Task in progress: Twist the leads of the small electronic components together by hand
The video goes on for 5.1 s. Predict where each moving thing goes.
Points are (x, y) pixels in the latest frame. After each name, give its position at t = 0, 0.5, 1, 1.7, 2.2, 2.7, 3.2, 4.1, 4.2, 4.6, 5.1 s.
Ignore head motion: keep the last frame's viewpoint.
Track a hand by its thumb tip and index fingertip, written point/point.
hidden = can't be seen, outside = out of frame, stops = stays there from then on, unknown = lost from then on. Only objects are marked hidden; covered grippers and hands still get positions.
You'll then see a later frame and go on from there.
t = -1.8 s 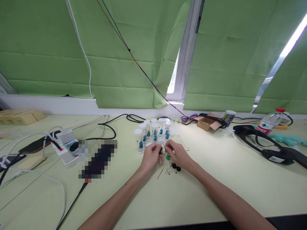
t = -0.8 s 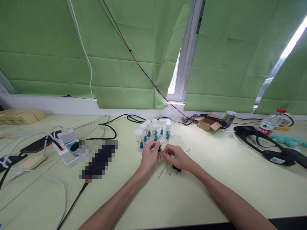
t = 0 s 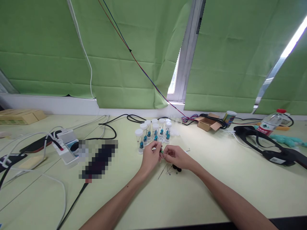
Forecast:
right hand: (167, 157)/(167, 158) (166, 158)/(167, 158) (164, 156)/(167, 157) (164, 153)/(167, 157) (164, 151)/(167, 156) (164, 150)/(165, 151) (165, 149)/(162, 151) (165, 148)/(164, 152) (166, 148)/(164, 152) (165, 148)/(165, 152) (167, 145)/(166, 150)

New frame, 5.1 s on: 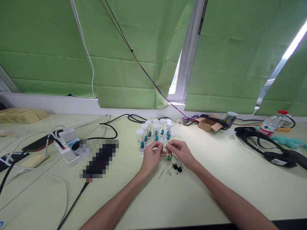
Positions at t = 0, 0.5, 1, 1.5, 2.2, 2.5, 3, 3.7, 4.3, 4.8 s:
right hand: (168, 145)/(167, 150) (167, 147)/(165, 148) (167, 148)/(164, 150) (167, 147)/(165, 150) (168, 146)/(165, 149) (168, 147)/(165, 149) (167, 149)/(162, 152) (166, 150)/(163, 151) (165, 151)/(164, 151) (167, 149)/(166, 150)

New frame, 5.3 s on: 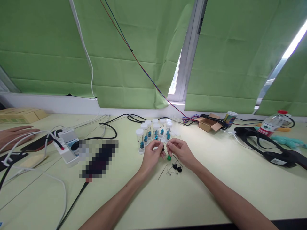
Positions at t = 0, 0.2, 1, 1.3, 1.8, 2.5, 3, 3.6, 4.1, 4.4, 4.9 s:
right hand: (169, 143)/(168, 147) (172, 140)/(170, 146) (174, 137)/(172, 143) (173, 138)/(171, 143) (171, 141)/(170, 139) (171, 141)/(171, 142) (171, 140)/(172, 146) (170, 141)/(173, 146) (171, 143)/(167, 140) (171, 142)/(168, 142) (172, 140)/(171, 146)

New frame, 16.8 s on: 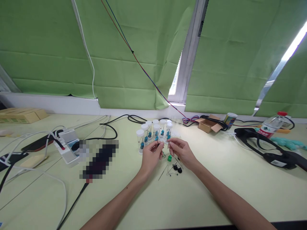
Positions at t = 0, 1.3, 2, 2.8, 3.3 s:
left hand: (165, 143)/(164, 148) (167, 145)/(167, 148) (168, 146)/(169, 148) stops
right hand: (171, 143)/(168, 142) (173, 142)/(171, 145) (174, 140)/(172, 146) (172, 139)/(172, 149) (172, 139)/(175, 152)

